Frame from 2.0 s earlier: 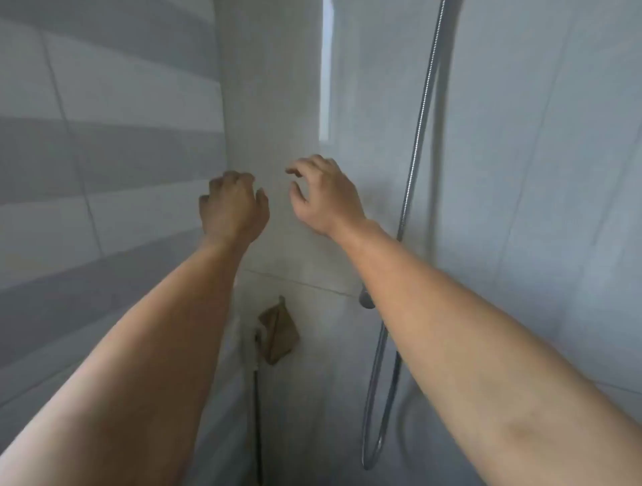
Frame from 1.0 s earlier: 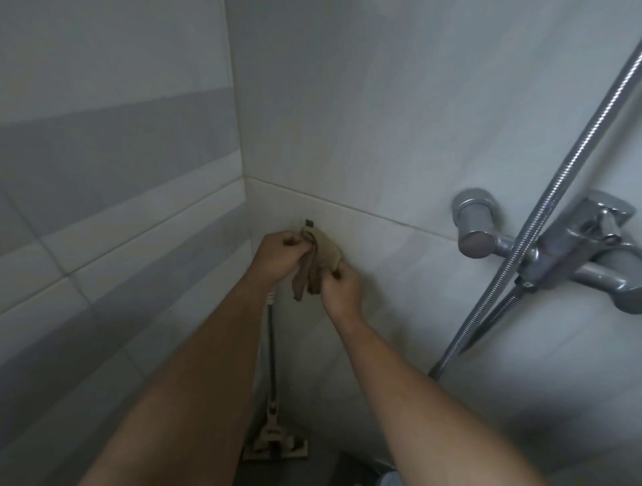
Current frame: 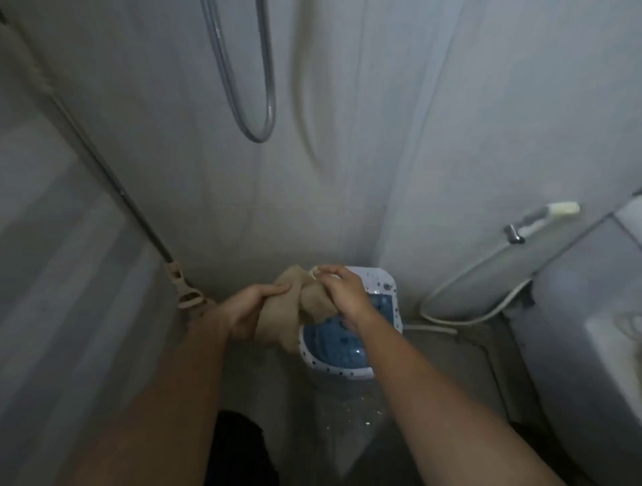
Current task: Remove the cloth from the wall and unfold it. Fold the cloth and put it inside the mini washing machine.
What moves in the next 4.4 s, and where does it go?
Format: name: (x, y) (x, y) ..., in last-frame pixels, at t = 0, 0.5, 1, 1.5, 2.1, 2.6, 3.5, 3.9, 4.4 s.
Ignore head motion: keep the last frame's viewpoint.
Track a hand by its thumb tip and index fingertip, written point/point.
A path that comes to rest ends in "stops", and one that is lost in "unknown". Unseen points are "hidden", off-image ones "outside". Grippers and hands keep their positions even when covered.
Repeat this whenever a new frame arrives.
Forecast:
tan cloth: (291, 306) (393, 363) (393, 370) (390, 360) (404, 357) (403, 368) (415, 365) (412, 366) (399, 382)
left hand: (290, 289)/(303, 300) (384, 326)/(392, 336) (364, 347)/(344, 300) (355, 335)/(356, 339) (372, 339)/(363, 305) (389, 335)/(394, 345) (401, 371)/(387, 317) (388, 346)/(375, 311) (382, 344)/(400, 362)
right hand: (315, 273)/(315, 273) (419, 346)/(409, 334) (424, 364)/(422, 334) (419, 363)/(421, 361) (420, 343)/(412, 331) (390, 345)/(395, 337) (414, 336)/(411, 329) (417, 325)/(396, 334) (381, 378)/(384, 357)

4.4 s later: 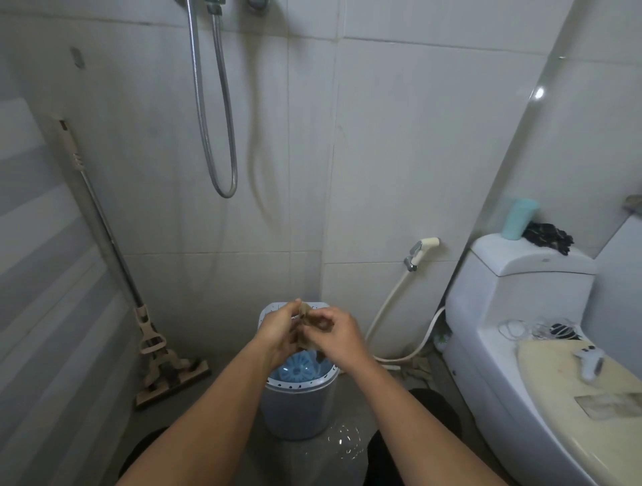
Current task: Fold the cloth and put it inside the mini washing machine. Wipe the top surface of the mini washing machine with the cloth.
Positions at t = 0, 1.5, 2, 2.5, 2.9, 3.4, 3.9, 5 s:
tan cloth: (311, 323) (332, 328) (288, 348) (289, 341) (285, 339) (269, 309) (265, 309) (260, 315)
left hand: (302, 306)/(314, 316) (284, 308)/(281, 323) (264, 340)/(264, 348) (246, 352)/(248, 357) (240, 358)/(242, 364) (235, 343)/(238, 346) (236, 335)/(240, 336) (240, 335)/(244, 333)
right hand: (303, 329)/(305, 318) (327, 339)/(326, 329) (285, 359)/(288, 355) (290, 350)/(286, 345) (290, 332)/(285, 334) (271, 302)/(271, 304) (268, 308)/(265, 303) (270, 324)/(260, 317)

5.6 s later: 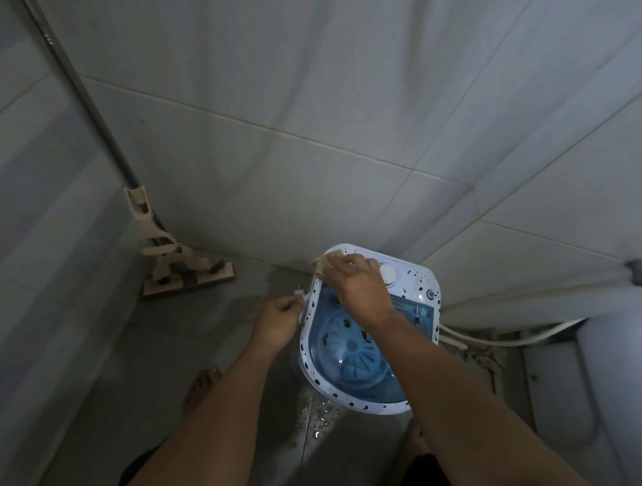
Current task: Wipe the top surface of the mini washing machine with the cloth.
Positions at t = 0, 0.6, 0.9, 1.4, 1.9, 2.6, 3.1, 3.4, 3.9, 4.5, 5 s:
tan cloth: (324, 267) (326, 268) (326, 269) (323, 274) (324, 269) (334, 258) (335, 256) (334, 260) (337, 259) (340, 263) (324, 263)
right hand: (340, 292)/(324, 274) (346, 288)/(328, 265) (334, 285)/(332, 269) (332, 289)/(331, 267) (330, 283)/(334, 265) (352, 281)/(343, 248) (336, 267)/(338, 249) (339, 283)/(338, 267) (356, 285)/(339, 255) (357, 298)/(344, 263) (344, 286)/(326, 252)

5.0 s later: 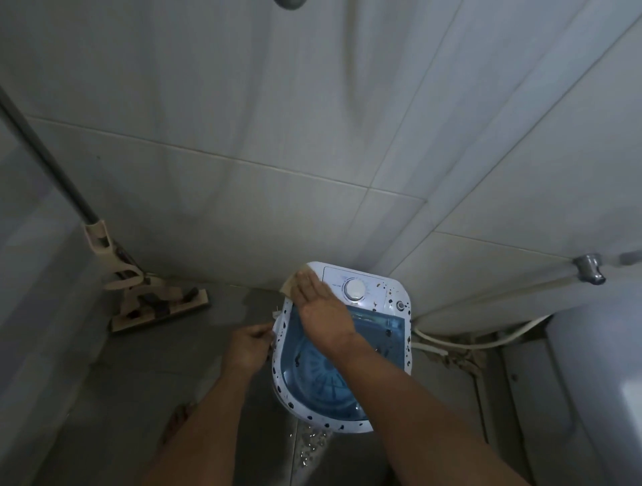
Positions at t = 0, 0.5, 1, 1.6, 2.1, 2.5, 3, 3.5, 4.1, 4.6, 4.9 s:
tan cloth: (293, 284) (314, 286) (298, 275) (303, 285) (321, 271) (315, 284) (324, 307) (405, 297) (382, 287) (378, 292) (376, 282)
right hand: (315, 305)/(294, 273) (326, 321)/(317, 280) (311, 304)/(303, 268) (314, 317)/(307, 280) (331, 303)/(328, 263) (314, 300)/(321, 284) (334, 335)/(326, 317) (413, 289)/(413, 288) (381, 305)/(384, 289) (376, 308)/(381, 288) (377, 293)/(379, 274)

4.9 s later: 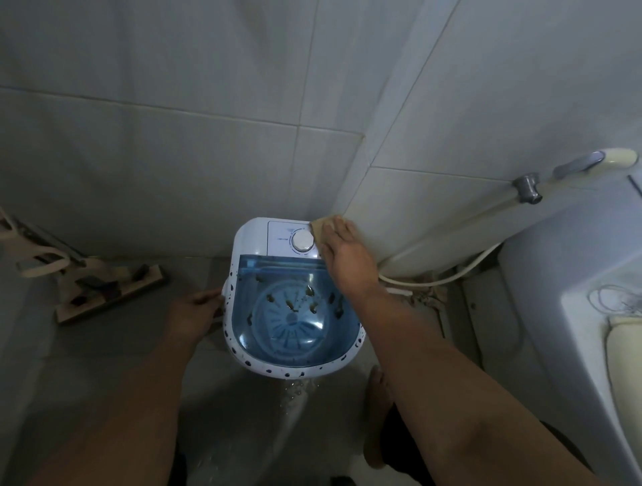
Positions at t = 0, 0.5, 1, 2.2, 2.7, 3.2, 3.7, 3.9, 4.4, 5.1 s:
tan cloth: (324, 230) (329, 240) (347, 249) (352, 247) (350, 251) (353, 258) (359, 284) (360, 298) (362, 314) (333, 282)
left hand: (222, 297)/(224, 292) (223, 297)/(226, 291) (222, 297)/(226, 291) (222, 297)/(224, 291) (224, 298)/(225, 291) (223, 297)/(224, 292) (225, 298)/(226, 293) (224, 299)/(225, 295) (224, 306)/(227, 303) (198, 302)/(206, 299)
right hand: (325, 242)/(327, 223) (336, 249)/(336, 228) (351, 254)/(357, 240) (346, 245)/(351, 238) (351, 249)/(358, 243) (354, 262)/(362, 254) (359, 287)/(365, 277) (359, 300)/(365, 290) (358, 315)/(366, 305) (338, 285)/(341, 269)

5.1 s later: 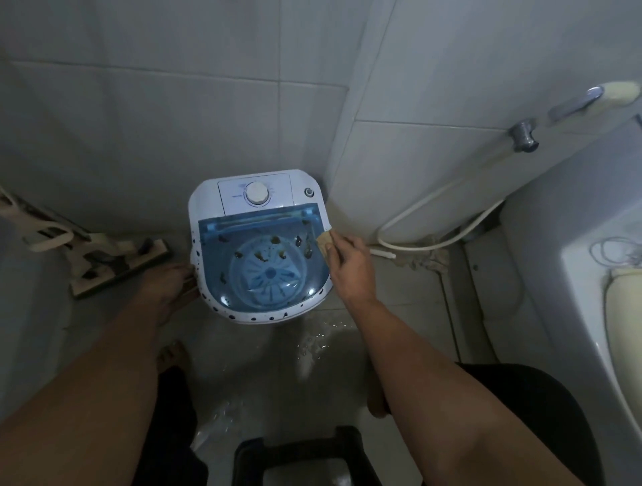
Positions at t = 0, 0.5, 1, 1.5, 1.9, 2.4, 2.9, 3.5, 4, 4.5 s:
tan cloth: (326, 243) (328, 256) (320, 213) (329, 247) (317, 216) (331, 242) (332, 279) (306, 309) (283, 320) (249, 331)
right hand: (331, 246)/(334, 231) (331, 262)/(336, 245) (325, 210)/(323, 207) (333, 250)/(337, 239) (322, 217)/(326, 207) (334, 245)/(336, 236) (335, 276)/(340, 268) (309, 315)/(314, 300) (285, 328)/(288, 314) (253, 337)/(255, 323)

